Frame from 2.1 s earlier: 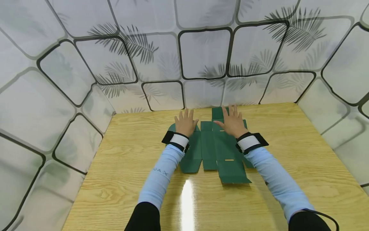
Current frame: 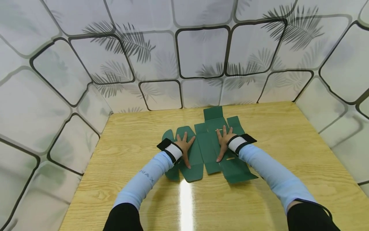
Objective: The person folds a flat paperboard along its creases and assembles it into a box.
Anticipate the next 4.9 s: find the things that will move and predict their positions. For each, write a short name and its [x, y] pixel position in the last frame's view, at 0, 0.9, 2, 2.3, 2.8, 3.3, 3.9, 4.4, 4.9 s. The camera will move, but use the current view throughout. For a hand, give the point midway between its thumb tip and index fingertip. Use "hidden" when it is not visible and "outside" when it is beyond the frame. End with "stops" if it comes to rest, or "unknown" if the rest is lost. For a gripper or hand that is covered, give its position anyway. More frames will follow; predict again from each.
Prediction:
left hand: [193, 151] [193, 156] [195, 162] [203, 163] [209, 162] [218, 161] stops
right hand: [216, 144] [213, 142] [216, 140] [213, 136] [208, 138] [206, 137] [203, 115] [207, 111] [209, 111]

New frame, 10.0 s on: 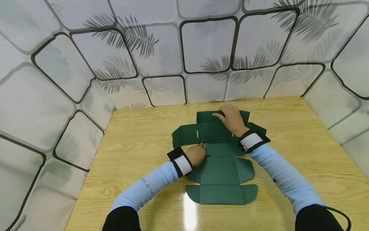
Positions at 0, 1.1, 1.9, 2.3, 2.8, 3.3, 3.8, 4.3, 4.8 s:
left hand: [205, 149] [174, 120] [194, 137] [198, 133] stops
right hand: [215, 114] [216, 112] [214, 124] stops

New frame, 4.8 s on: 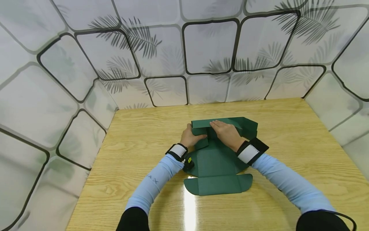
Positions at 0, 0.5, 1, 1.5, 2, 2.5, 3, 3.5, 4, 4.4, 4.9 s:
green paperboard box: [215, 150] [214, 151] [214, 151] [214, 151] [213, 150] [212, 149] [213, 148] [213, 149] [213, 149] [209, 145] [202, 137]
left hand: [200, 130] [199, 131] [195, 133] [194, 132] [194, 128] [190, 127] [193, 127] [193, 126] [193, 126] [188, 126] [183, 123]
right hand: [213, 126] [213, 126] [213, 126] [213, 125] [212, 125] [223, 112] [220, 117] [217, 119] [215, 119] [219, 116] [223, 124]

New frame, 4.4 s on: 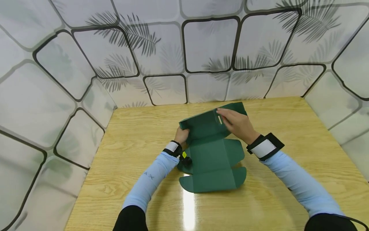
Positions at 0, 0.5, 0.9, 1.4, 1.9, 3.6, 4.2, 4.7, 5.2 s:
green paperboard box: [209, 144] [201, 136] [206, 136] [206, 138] [206, 143] [206, 149] [205, 152] [208, 151] [210, 150]
right hand: [219, 115] [223, 123] [217, 126] [217, 132] [217, 137] [229, 108] [215, 122] [217, 121] [225, 120]

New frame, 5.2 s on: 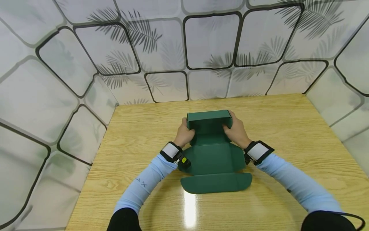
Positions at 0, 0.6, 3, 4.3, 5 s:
green paperboard box: [211, 147] [213, 146] [213, 132] [216, 130] [214, 145]
left hand: [192, 124] [194, 123] [182, 110] [202, 122] [199, 141]

